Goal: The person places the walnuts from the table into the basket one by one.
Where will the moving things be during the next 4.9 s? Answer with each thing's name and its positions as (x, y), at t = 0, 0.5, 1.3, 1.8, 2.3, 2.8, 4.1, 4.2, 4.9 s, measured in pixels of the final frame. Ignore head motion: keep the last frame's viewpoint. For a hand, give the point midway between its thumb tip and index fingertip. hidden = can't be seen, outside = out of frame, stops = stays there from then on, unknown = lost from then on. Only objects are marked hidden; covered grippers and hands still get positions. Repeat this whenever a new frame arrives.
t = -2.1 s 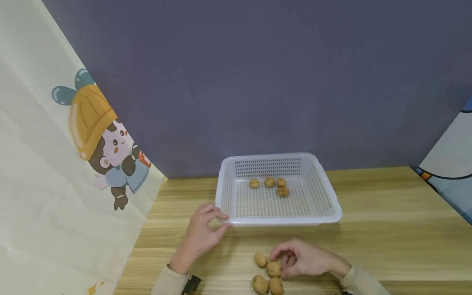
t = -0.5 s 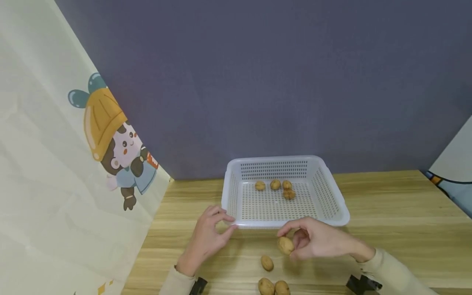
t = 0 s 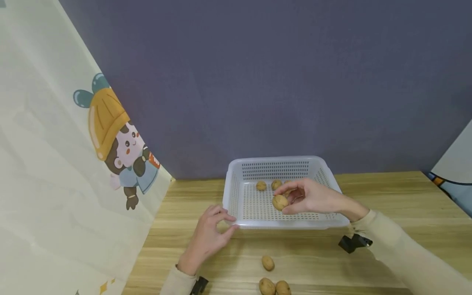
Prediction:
brown walnut: (280, 202) (271, 174) (272, 187) (270, 194) stops
right hand: (282, 206) (273, 175) (272, 189) (271, 196) (272, 199) (271, 186) (275, 260) (275, 261) (273, 273)

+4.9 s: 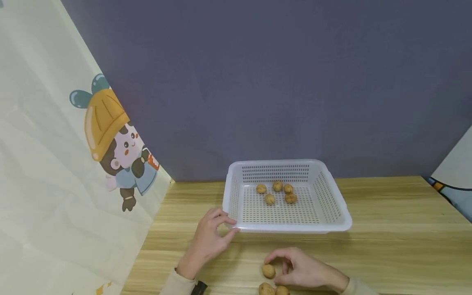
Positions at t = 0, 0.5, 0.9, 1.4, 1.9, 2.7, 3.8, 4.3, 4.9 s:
brown walnut: (268, 270) (269, 274) (269, 272) (270, 266) (268, 237) (266, 174) (271, 191) stops
right hand: (272, 277) (271, 278) (271, 277) (272, 271) (271, 240) (267, 176) (273, 192) (275, 188) (269, 214)

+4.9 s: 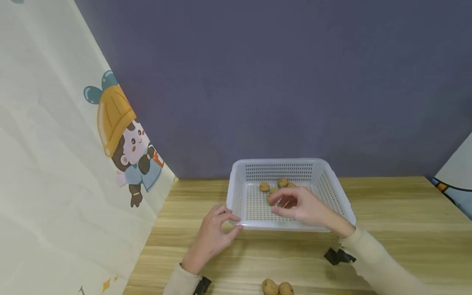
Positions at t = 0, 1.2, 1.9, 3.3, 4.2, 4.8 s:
brown walnut: (270, 288) (271, 287) (271, 281) (278, 181) (282, 189) (283, 192)
right hand: (273, 212) (271, 293) (272, 287) (279, 181) (283, 189) (283, 192)

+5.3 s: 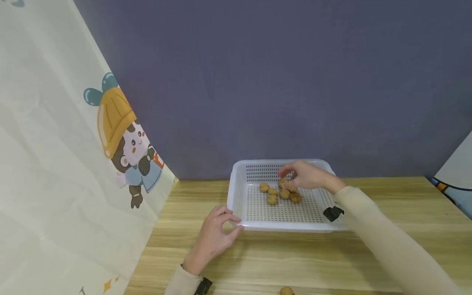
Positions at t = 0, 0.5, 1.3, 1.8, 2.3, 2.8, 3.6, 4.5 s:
brown walnut: (287, 291) (287, 291) hidden hidden (286, 289) (285, 285) (289, 216) (276, 175)
right hand: (282, 183) (280, 238) (283, 291) (289, 294) outside (290, 290) (293, 218) (276, 176)

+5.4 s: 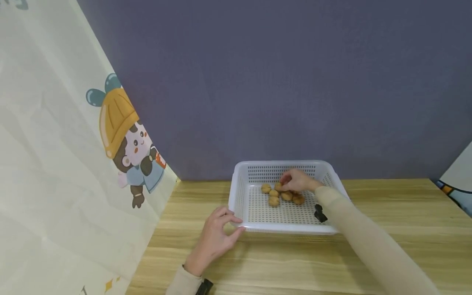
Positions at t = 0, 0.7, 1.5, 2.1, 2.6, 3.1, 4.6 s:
right hand: (283, 187) (282, 185) (294, 248) (293, 294) outside outside (291, 195)

